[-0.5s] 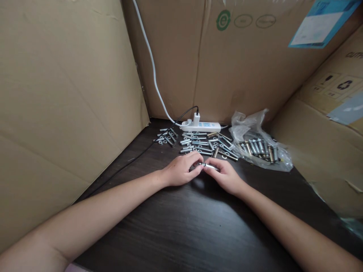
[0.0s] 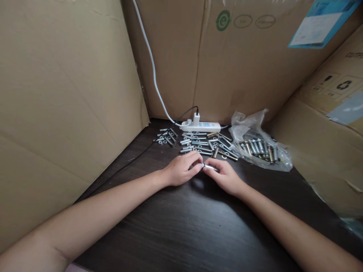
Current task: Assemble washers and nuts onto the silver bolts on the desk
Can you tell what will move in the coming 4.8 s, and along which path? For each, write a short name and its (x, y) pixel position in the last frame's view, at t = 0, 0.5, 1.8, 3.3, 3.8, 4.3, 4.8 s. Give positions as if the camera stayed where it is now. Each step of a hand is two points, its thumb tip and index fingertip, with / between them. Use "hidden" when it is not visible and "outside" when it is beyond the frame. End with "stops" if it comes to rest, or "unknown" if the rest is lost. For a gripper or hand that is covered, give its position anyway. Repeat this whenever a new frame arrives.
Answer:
left hand: (201, 167)/(201, 167) (200, 169)/(203, 166) (203, 167)/(202, 168) (197, 168)/(203, 163) (192, 159)/(197, 156) (184, 154)/(187, 151) (184, 154)/(183, 152)

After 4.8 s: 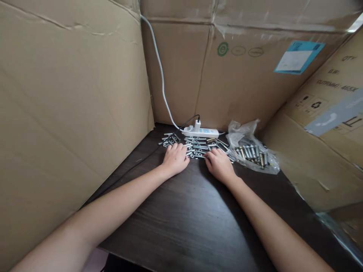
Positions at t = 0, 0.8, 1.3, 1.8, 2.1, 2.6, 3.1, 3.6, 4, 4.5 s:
silver threaded bolt: hidden (220, 163) (221, 163) (217, 167) (216, 166) (214, 172) (208, 173) (209, 178) (210, 180) (212, 179)
silver metal sleeve: hidden (203, 166) (204, 166) (206, 168) (206, 168) (204, 174) (203, 175) (204, 180) (208, 181) (211, 179)
left hand: (187, 156)/(186, 154) (199, 168)/(201, 166) (199, 170)/(201, 168) (201, 171)/(202, 170) (201, 171)/(202, 169) (205, 179)/(204, 176) (206, 178)/(203, 177) (206, 183)/(204, 182) (209, 186)/(207, 183) (210, 186)/(203, 186)
right hand: (206, 158)/(205, 158) (229, 165)/(224, 162) (231, 165)/(226, 162) (227, 168)/(221, 166) (229, 169)/(223, 165) (221, 175)/(221, 168) (215, 178)/(211, 174) (210, 179)/(214, 183) (213, 178)/(217, 189) (215, 173)/(221, 186)

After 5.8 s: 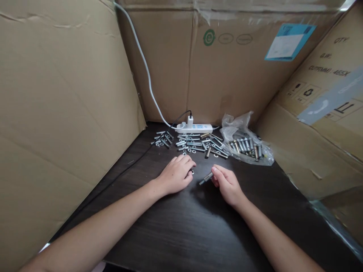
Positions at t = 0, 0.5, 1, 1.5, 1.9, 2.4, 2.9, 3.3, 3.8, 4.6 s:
silver threaded bolt: (207, 178) (209, 176) (209, 176) (208, 176) (210, 173) (209, 176) (207, 171) (208, 174) (204, 177) (203, 173)
silver flat washer: (192, 172) (192, 173) (192, 173) (190, 174) (202, 178) (205, 181) (199, 171) (200, 175) (198, 179) (198, 172)
left hand: (190, 173)/(195, 169) (180, 164)/(186, 156) (186, 170)/(192, 168) (192, 177)/(192, 176) (200, 181)/(200, 181) (203, 185)/(202, 183) (198, 174)/(196, 173) stops
right hand: (213, 169)/(217, 183) (215, 166)/(219, 180) (215, 166)/(219, 180) (214, 166)/(218, 180) (217, 162)/(219, 176) (212, 165)/(216, 178) (214, 165)/(217, 178) (214, 166)/(220, 179) (209, 169)/(215, 183) (209, 169)/(212, 183)

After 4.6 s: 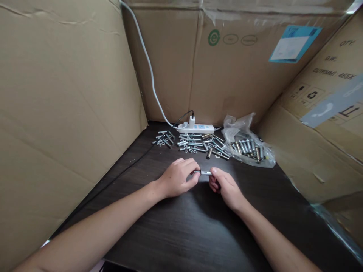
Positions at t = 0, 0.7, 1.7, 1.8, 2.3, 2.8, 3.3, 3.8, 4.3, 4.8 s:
silver threaded bolt: (205, 173) (207, 175) (212, 173) (213, 173) (212, 173) (211, 174) (208, 178) (209, 176) (209, 178) (210, 175)
silver metal sleeve: (206, 173) (210, 176) (215, 174) (215, 174) (214, 174) (213, 175) (210, 179) (212, 176) stops
silver flat washer: (200, 172) (206, 174) (209, 172) (209, 171) (209, 171) (207, 173) (204, 176) (205, 173) stops
small silver lock washer: hidden hidden (186, 168) (186, 168) (186, 168) (190, 164) (200, 174) (200, 171) (203, 175) (205, 173)
left hand: (198, 174)/(198, 175) (201, 178)/(205, 175) (185, 171)/(188, 171) (185, 171)/(186, 171) (185, 171)/(187, 170) (192, 168)/(191, 169) (198, 173)/(199, 174) (198, 174)/(200, 172) (200, 179)/(204, 176) (186, 165)/(185, 159)
right hand: (211, 169)/(214, 183) (204, 177)/(201, 175) (206, 173)/(206, 173) (206, 172)/(206, 174) (206, 173)/(206, 174) (205, 175)/(205, 175) (201, 180)/(200, 178) (204, 176)/(203, 177) (203, 178)/(200, 179) (204, 175)/(205, 178)

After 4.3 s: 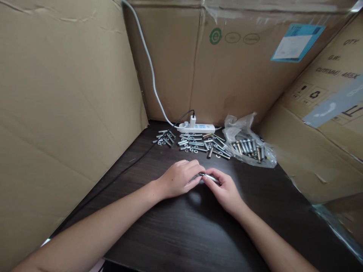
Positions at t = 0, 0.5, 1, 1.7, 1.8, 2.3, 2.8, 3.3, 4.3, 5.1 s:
silver hex nut: hidden (187, 163) (197, 167) (201, 173) stops
left hand: (201, 179)/(204, 176) (186, 165)/(185, 159) (197, 170)/(196, 166) (198, 178)/(204, 175) (198, 179)/(205, 176) (202, 174)/(197, 179) (202, 177)/(202, 177) (202, 174)/(198, 178) (200, 173)/(199, 178) (196, 179)/(204, 170)

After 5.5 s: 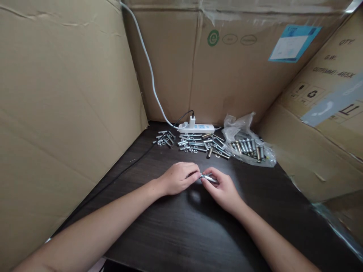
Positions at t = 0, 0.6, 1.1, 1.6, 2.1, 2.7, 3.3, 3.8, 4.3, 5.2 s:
silver threaded bolt: (209, 178) (209, 178) (209, 179) (208, 178) (208, 179) (208, 179) (208, 179) (208, 178) (209, 181) (246, 155)
silver metal sleeve: (211, 179) (210, 179) (210, 180) (210, 179) (210, 180) (210, 180) (209, 180) (210, 179) (210, 181) (248, 156)
silver hex nut: (201, 175) (201, 175) (201, 176) (201, 176) (200, 177) (202, 176) (200, 177) (202, 176) (201, 179) (240, 153)
left hand: (200, 175)/(200, 178) (199, 171)/(197, 176) (201, 174)/(197, 180) (193, 174)/(198, 172) (196, 179)/(202, 172) (200, 178)/(198, 181) (198, 179)/(201, 177) (197, 179)/(203, 175) (202, 181)/(200, 182) (195, 171)/(196, 171)
right hand: (202, 179)/(203, 180) (202, 180)/(203, 180) (201, 182)/(202, 182) (201, 181)/(202, 181) (202, 181)/(203, 181) (202, 182)/(202, 182) (202, 183)/(203, 183) (203, 182)/(204, 183) (202, 183)/(204, 185) (241, 156)/(241, 156)

